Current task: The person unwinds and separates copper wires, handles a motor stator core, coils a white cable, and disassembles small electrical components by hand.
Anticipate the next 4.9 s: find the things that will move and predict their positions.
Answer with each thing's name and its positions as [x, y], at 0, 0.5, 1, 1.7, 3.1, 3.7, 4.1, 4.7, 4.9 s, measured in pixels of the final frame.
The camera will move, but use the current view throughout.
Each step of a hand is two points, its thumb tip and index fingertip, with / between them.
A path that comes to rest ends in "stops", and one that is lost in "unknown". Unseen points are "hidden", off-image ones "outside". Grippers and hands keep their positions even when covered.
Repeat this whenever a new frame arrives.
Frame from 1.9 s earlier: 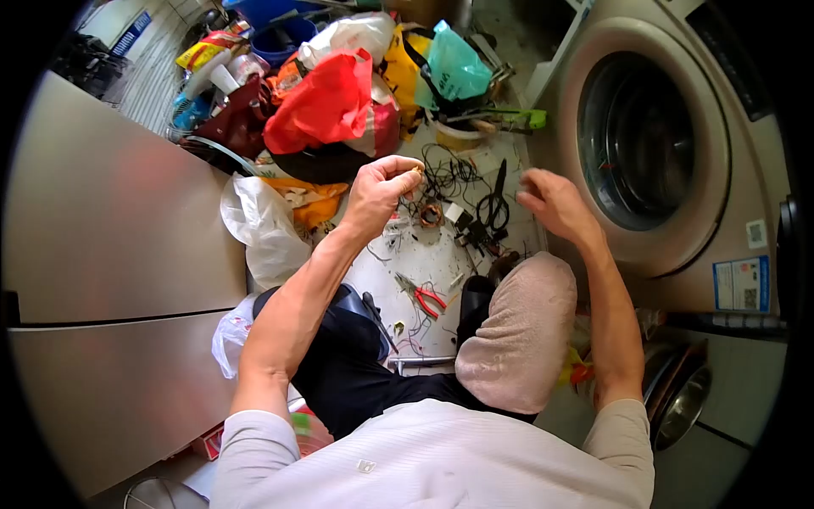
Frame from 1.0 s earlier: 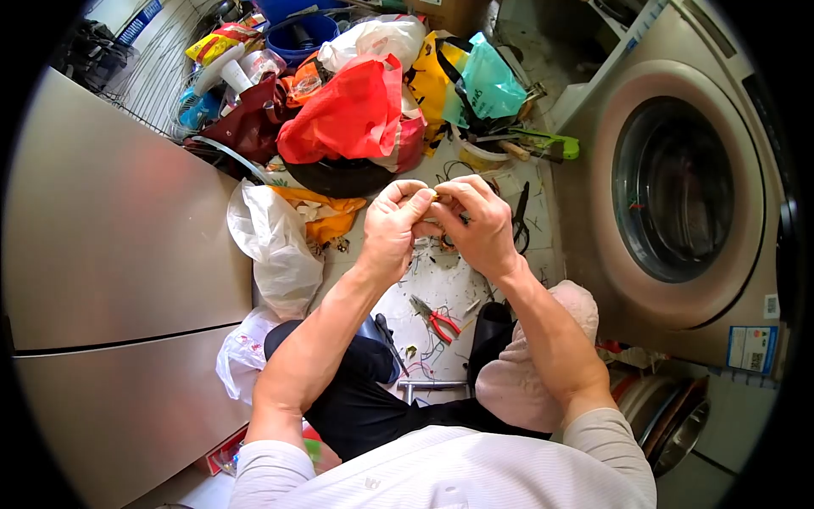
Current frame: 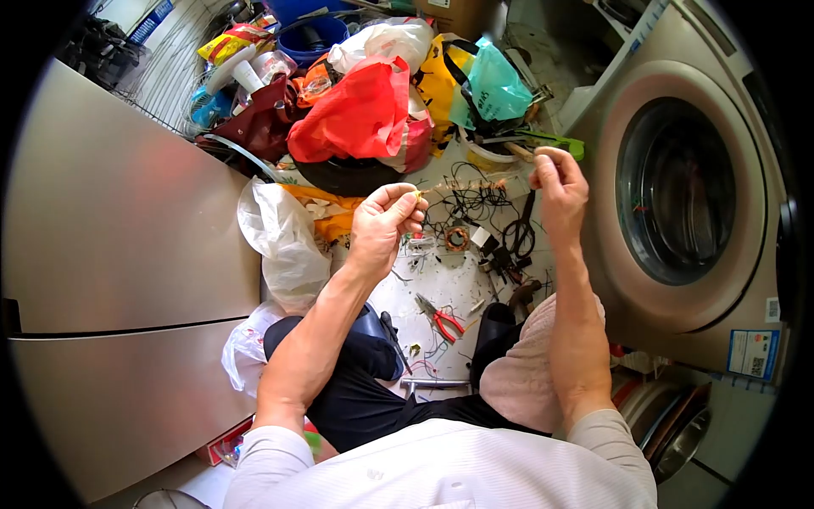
small yellow coil bobbin: [420, 196] [432, 206] [409, 196] [442, 212] [379, 197] [424, 199] [395, 200] [358, 201] [345, 201]
bunch of thin copper wire: [477, 181] [445, 206] [465, 187] [449, 211] [462, 99] [395, 191] [479, 167] [594, 159] [585, 154]
left hand: [408, 194]/[414, 188] [437, 211]/[440, 197] [398, 193]/[405, 188] [442, 214]/[446, 208] [368, 197]/[375, 190] [426, 212]/[432, 209] [389, 203]/[393, 197] [354, 206]/[359, 199] [336, 201]/[345, 192]
right hand: [540, 158]/[535, 151] [450, 215]/[454, 219] [518, 183]/[518, 183] [453, 222]/[459, 222] [549, 154]/[541, 153] [433, 223]/[424, 205] [498, 175]/[494, 178] [614, 160]/[610, 160] [598, 153]/[593, 151]

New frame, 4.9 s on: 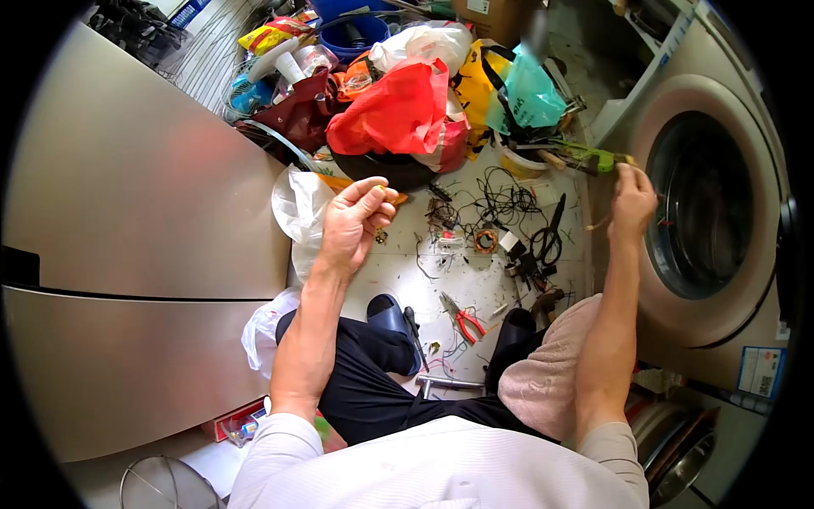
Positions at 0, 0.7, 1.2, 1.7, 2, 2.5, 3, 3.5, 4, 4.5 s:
small yellow coil bobbin: [383, 190] [419, 204] [436, 208] [453, 235] [451, 241] [462, 263] [460, 276] [455, 284] stops
bunch of thin copper wire: [613, 163] [533, 168] [532, 174] [532, 173] [480, 213] [478, 257] [506, 309] [494, 314] [469, 283] [481, 295]
left hand: [375, 189]/[383, 181] [404, 201]/[423, 195] [428, 206]/[438, 200] [456, 248]/[455, 229] [454, 254]/[453, 235] [468, 272]/[459, 259] [465, 291]/[469, 275] [460, 290]/[465, 287] [459, 291]/[459, 293] [453, 292]/[452, 288]
right hand: [626, 163]/[621, 161] [554, 172]/[545, 164] [535, 180]/[531, 184] [529, 185]/[523, 181] [491, 221]/[490, 225] [464, 278]/[465, 271] [465, 284]/[470, 286] [461, 291]/[469, 293] [460, 294]/[461, 290] [461, 283]/[463, 286]

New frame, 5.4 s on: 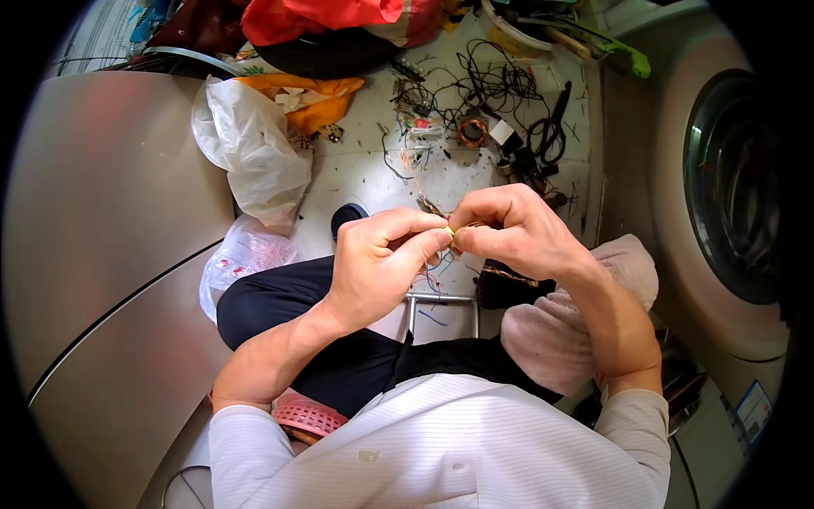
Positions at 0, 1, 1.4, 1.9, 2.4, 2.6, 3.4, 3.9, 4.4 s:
bunch of thin copper wire: [496, 267] [494, 122] [538, 110] [545, 113] [532, 105] [505, 88] [419, 231] [429, 212] [447, 177]
left hand: [441, 237]/[445, 230] [429, 185]/[414, 183] [388, 188]/[381, 177] [406, 215]/[406, 215] [408, 137]/[410, 139] [429, 144]/[436, 148] [423, 154]/[453, 154] [416, 160]/[454, 173] [443, 168]/[457, 159]
right hand: [466, 240]/[460, 237] [510, 153]/[509, 148] [553, 140]/[546, 138] [565, 144]/[558, 146] [538, 128]/[531, 135] [529, 124]/[511, 132] [431, 232]/[434, 231] [419, 238]/[414, 141] [417, 179]/[404, 191]

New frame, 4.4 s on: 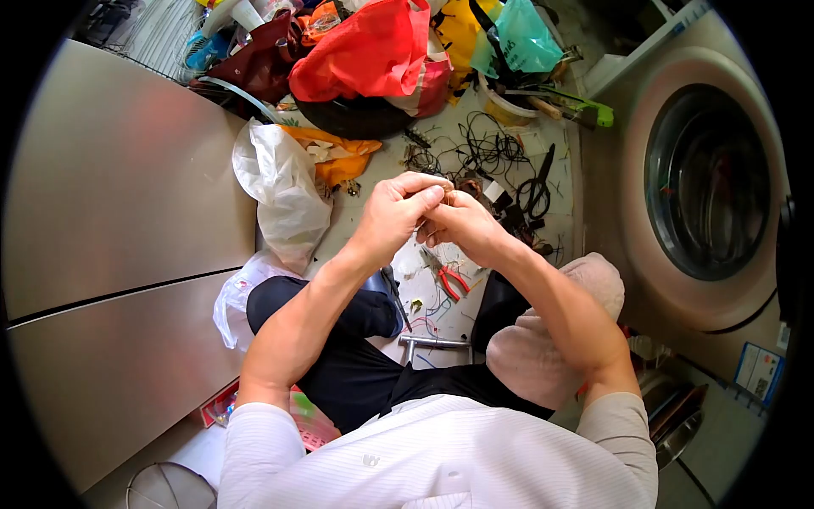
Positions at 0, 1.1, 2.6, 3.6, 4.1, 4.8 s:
bunch of thin copper wire: [443, 201] [458, 175] [449, 186] [459, 187] [477, 182] [444, 183]
left hand: [440, 191]/[449, 188] [455, 202]/[461, 220] [431, 198]/[433, 196] [445, 199]/[450, 212] [447, 226]/[452, 229] [439, 191]/[444, 196]
right hand: [421, 203]/[412, 214] [461, 166]/[458, 161] [462, 171]/[457, 181] [470, 161]/[468, 165] [499, 138]/[493, 151] [457, 190]/[455, 176]

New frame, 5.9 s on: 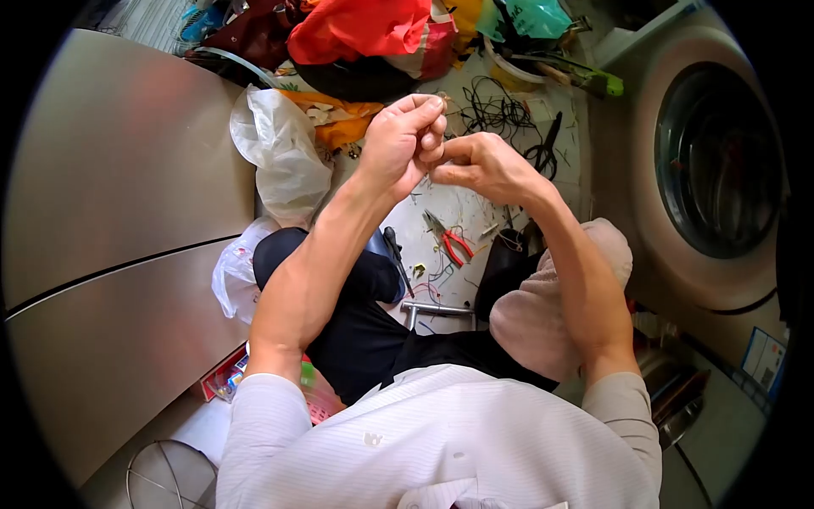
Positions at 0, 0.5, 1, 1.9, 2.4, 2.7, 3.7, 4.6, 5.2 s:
bunch of thin copper wire: [441, 127] [489, 134] [434, 103] [484, 143] [463, 127] [425, 123] [458, 167] [415, 154] [449, 167]
left hand: [433, 99]/[441, 106] [491, 161]/[502, 174] [446, 130]/[464, 137] [474, 158]/[481, 178] [450, 119]/[460, 133] [405, 93]/[426, 97] [473, 121]/[480, 159] [403, 110]/[420, 116] [451, 102]/[472, 149]
right hand: [436, 176]/[438, 168] [501, 84]/[492, 96] [509, 91]/[512, 82] [503, 127]/[494, 103] [477, 130]/[460, 141] [439, 143]/[438, 139] [475, 142]/[478, 139] [434, 168]/[421, 141] [462, 150]/[461, 144]

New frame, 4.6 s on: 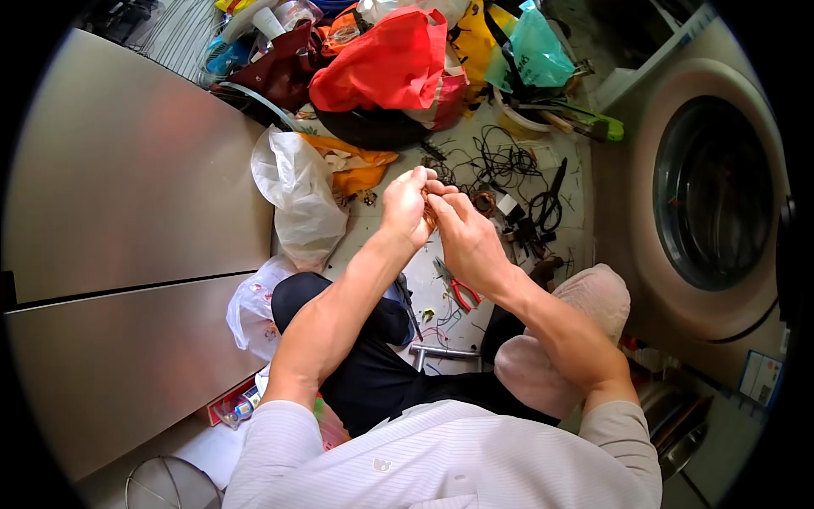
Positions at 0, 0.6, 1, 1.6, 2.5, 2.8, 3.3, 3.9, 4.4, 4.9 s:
bunch of thin copper wire: [429, 210] [460, 225] [473, 209] [434, 159] [464, 204] [469, 203] [471, 201] [465, 213] [464, 199] [470, 210]
left hand: [418, 167]/[434, 173] [463, 163]/[481, 206] [496, 216]/[488, 224] [437, 147]/[451, 151] [449, 187]/[453, 186] [449, 187]/[451, 189] [463, 206]/[466, 200] [464, 221]/[473, 228] [452, 210]/[456, 202] [458, 216]/[467, 225]
right hand: [446, 224]/[435, 199] [471, 209]/[471, 204] [488, 194]/[489, 189] [454, 194]/[448, 180] [477, 201]/[466, 199] [480, 196]/[470, 194] [475, 198]/[470, 209] [478, 211]/[474, 205] [515, 176]/[501, 171] [485, 206]/[484, 191]

